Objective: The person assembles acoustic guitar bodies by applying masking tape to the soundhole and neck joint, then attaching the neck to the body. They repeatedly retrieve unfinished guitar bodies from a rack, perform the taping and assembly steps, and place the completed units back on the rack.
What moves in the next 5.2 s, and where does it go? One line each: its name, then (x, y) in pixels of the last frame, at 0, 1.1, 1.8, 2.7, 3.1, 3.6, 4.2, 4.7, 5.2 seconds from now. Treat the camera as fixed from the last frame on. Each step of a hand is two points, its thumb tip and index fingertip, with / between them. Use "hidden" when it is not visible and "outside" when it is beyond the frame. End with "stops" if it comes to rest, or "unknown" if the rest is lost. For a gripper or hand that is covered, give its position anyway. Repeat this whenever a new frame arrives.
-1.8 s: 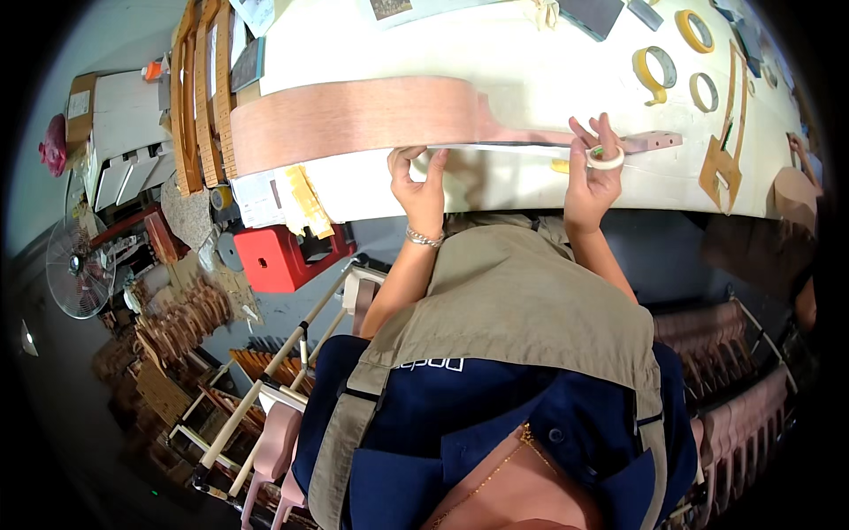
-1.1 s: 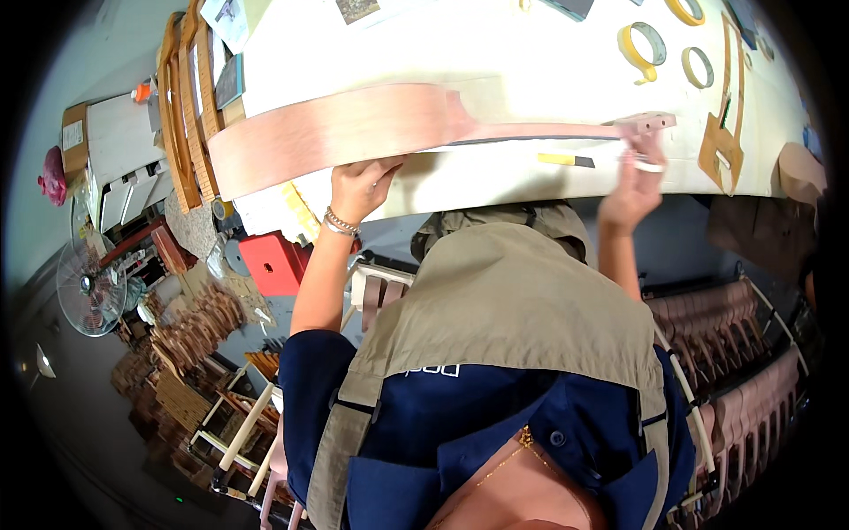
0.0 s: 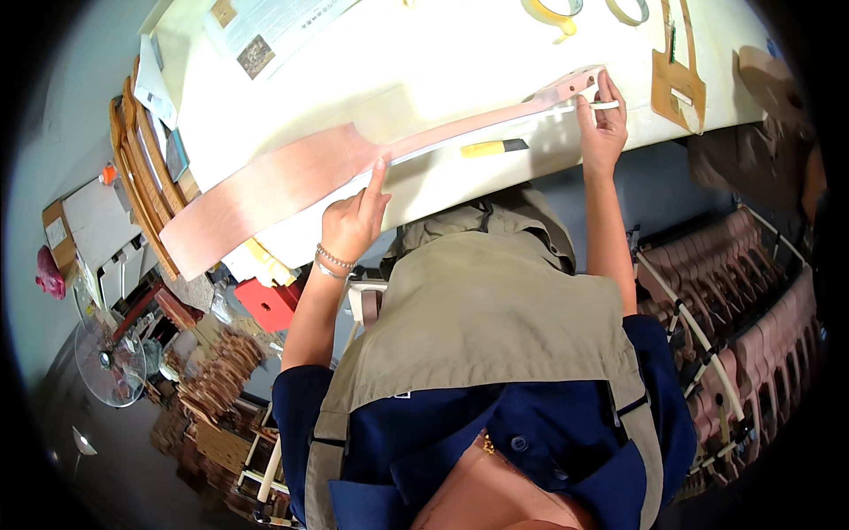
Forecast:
unfinished small wooden guitar: (325, 162) (290, 170) (295, 168) (288, 172) (267, 184) (338, 306) (386, 504) (388, 480) (380, 481)
left hand: (383, 197)/(379, 160) (528, 113)/(521, 108) (436, 136)/(428, 120) (329, 182)/(315, 154) (303, 198)/(288, 175) (266, 376)/(272, 305) outside outside outside
right hand: (581, 99)/(598, 73) (573, 111)/(599, 91) (514, 150)/(509, 85) (519, 126)/(506, 90) (524, 96)/(503, 84) unknown

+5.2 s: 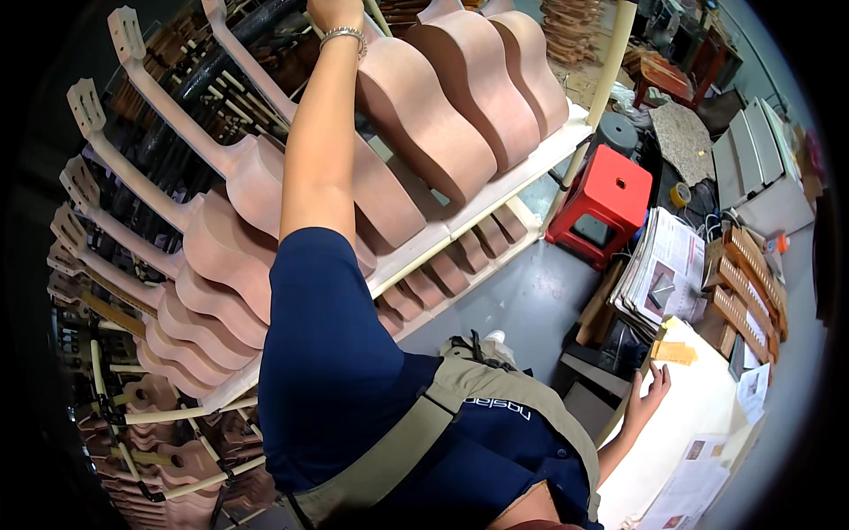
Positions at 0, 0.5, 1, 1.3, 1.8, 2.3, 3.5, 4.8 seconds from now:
unfinished small wooden guitar: (415, 106) (402, 104) (405, 126) (405, 126) (405, 126) hidden hidden hidden
unfinished small wooden guitar: (377, 196) (377, 196) (350, 175) (542, 338) (637, 391) (657, 411) (664, 414) (664, 424)
long strip of yellow masking tape: hidden hidden hidden hidden (599, 508) (621, 498) stops
short piece of yellow masking tape: hidden hidden hidden hidden (637, 438) (648, 459) (676, 445) hidden
left hand: outside outside (280, 66)/(267, 56) (686, 277)/(701, 203) (598, 483)/(608, 494) (636, 460)/(649, 468) (678, 443)/(679, 437) (646, 465)/(648, 469)
right hand: (639, 376)/(652, 365) (633, 376)/(644, 366) (622, 390)/(633, 378) (616, 432)/(628, 423) (577, 514)/(589, 517) (586, 507)/(593, 510) stops

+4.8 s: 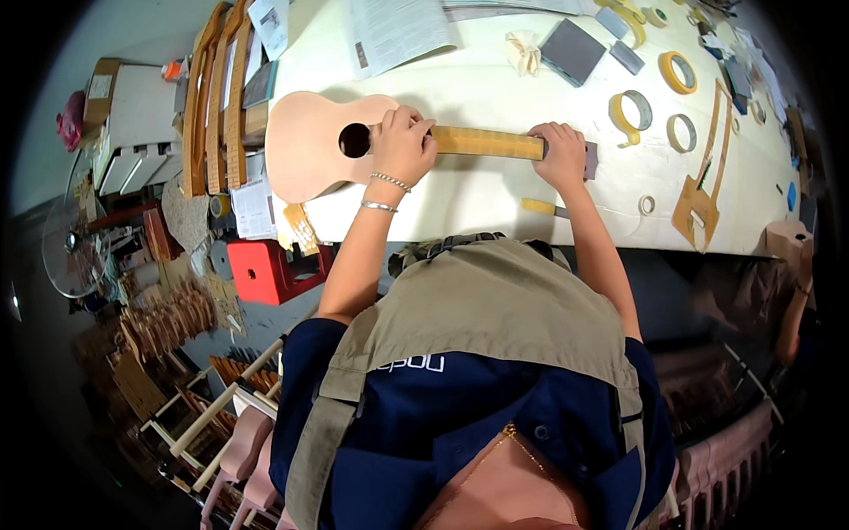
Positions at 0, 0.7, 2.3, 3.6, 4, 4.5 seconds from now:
wide roll of yellow masking tape: (630, 113) (630, 113) (601, 126) (623, 168) (621, 172) (613, 167)
long strip of yellow masking tape: (486, 142) (480, 65) hidden hidden hidden hidden
left hand: (427, 137)/(431, 125) (349, 86)/(350, 93) (483, 153)/(478, 133) (373, 137)/(340, 126) (387, 160)/(364, 124) (477, 180)/(463, 130)
right hand: (538, 149)/(534, 136) (543, 152)/(536, 120) (588, 128)/(607, 104) (596, 158)/(640, 143) (596, 162)/(638, 143) (583, 155)/(631, 141)

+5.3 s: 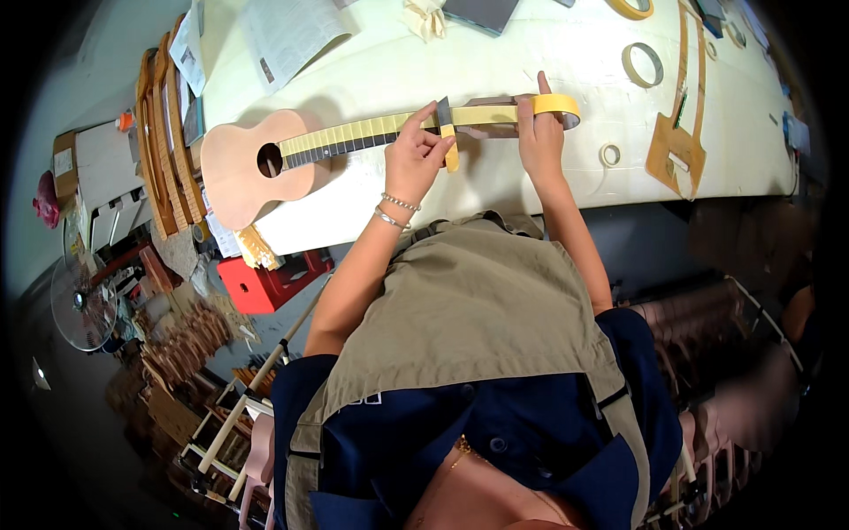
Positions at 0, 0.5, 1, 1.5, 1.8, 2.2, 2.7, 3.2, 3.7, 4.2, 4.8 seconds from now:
wide roll of yellow masking tape: (554, 110) (516, 166) (499, 141) (544, 111) (541, 117) (542, 118) (532, 117) (532, 119) (528, 119) (493, 120) (534, 56)
yellow-handled knife: (448, 135) (451, 124) (447, 179) (447, 179) (447, 179) (447, 179) (447, 179) (439, 165) (450, 137) (450, 141) (445, 177)
left hand: (452, 140)/(433, 109) (445, 145)/(437, 107) (444, 149)/(436, 150) (297, 150)/(291, 144) (298, 152)/(291, 145) (303, 163)/(277, 141) (373, 173)/(328, 133) (432, 182)/(430, 172) (454, 134)/(440, 107) (452, 143)/(442, 114) (336, 107)/(321, 79)
right hand: (519, 101)/(540, 79) (460, 173)/(453, 163) (506, 139)/(518, 102) (503, 111)/(561, 71) (502, 116)/(561, 80) (502, 116)/(564, 83) (492, 115)/(546, 79) (492, 111)/(526, 80) (485, 114)/(512, 81) (467, 140)/(464, 122) (471, 102)/(463, 88)

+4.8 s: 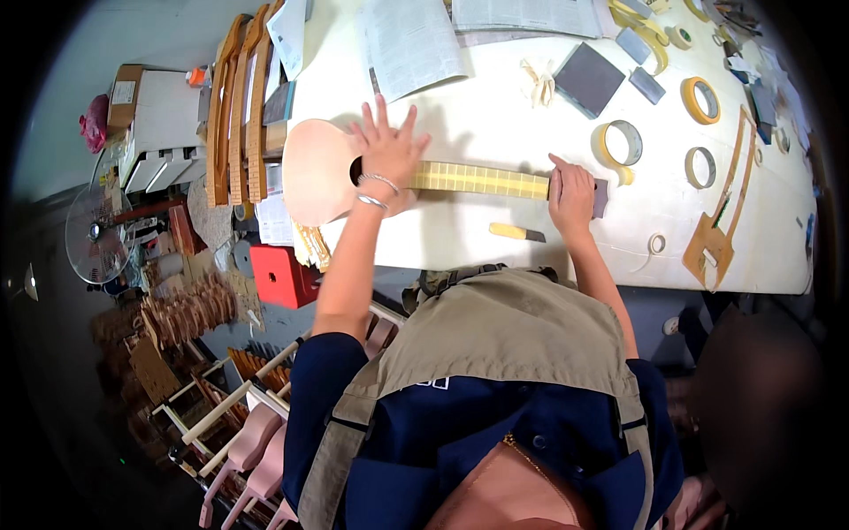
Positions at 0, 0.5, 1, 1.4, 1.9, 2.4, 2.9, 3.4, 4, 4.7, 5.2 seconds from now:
unfinished small wooden guitar: (374, 172) (359, 177) (359, 177) (359, 177) (378, 172) (378, 172) (378, 172) (377, 175) (389, 173) (557, 191) (552, 202)
small roll of thin white tape: (657, 244) (657, 244) (657, 244) (657, 244) (657, 244) (657, 244) (657, 244) (657, 244) (657, 243) (602, 297) (578, 285)
newspaper sheet: (411, 46) (400, 56) (402, 173) (441, 249) (370, 180) (370, 179) (367, 172) (367, 175) hidden hidden hidden
left hand: (436, 141)/(427, 109) (460, 107)/(442, 106) (424, 214)/(393, 201) (440, 244)/(417, 178) (376, 163)/(368, 116) (367, 170)/(367, 132) (372, 178)/(369, 162) (360, 178)/(367, 176) (399, 152)/(398, 116) (467, 185)/(482, 187) (501, 237)/(513, 247)
right hand: (557, 172)/(552, 158) (548, 152)/(552, 126) (479, 176)/(457, 174) (453, 200)/(439, 195) (484, 155)/(483, 149) (485, 157)/(483, 151) (487, 157)/(484, 152) (485, 157)/(481, 152) (640, 240)/(646, 244) (595, 298)/(591, 284) (533, 273)/(571, 241)

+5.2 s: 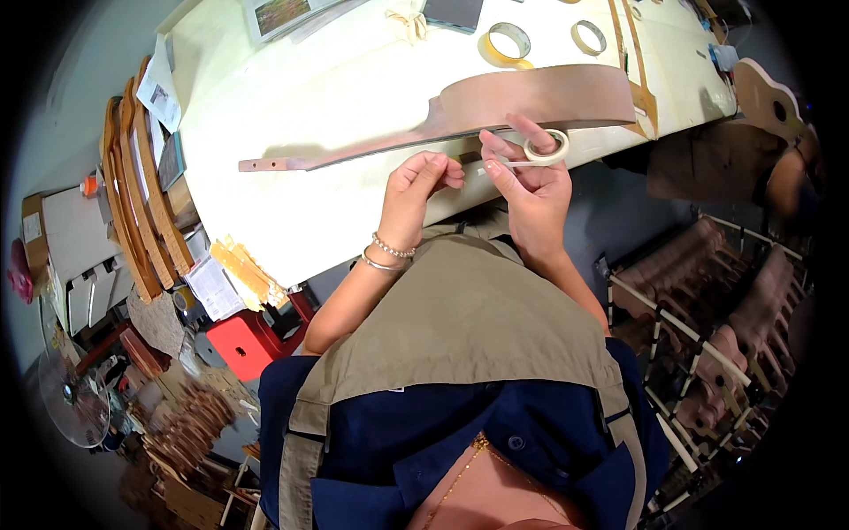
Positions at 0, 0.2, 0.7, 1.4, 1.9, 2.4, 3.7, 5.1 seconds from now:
unfinished small wooden guitar: (478, 106) (478, 106) (478, 106) (478, 106) (474, 114) (477, 115) (524, 91) hidden
small roll of thin white tape: (545, 146) (545, 147) (666, 148) (656, 142) (651, 142) (647, 143) (595, 127) (719, 16)
left hand: (441, 158)/(457, 165) (469, 173)/(468, 167) (308, 184)/(309, 185) (313, 175)/(312, 178) (311, 191)/(318, 167) (358, 182)/(380, 154) (509, 128)/(530, 51) (248, 105)/(229, 74)
right hand: (493, 163)/(513, 118) (494, 160)/(517, 120) (653, 140)/(674, 129) (640, 140)/(666, 128) (631, 138)/(661, 128) (627, 139)/(657, 126) (559, 124)/(593, 120) unknown

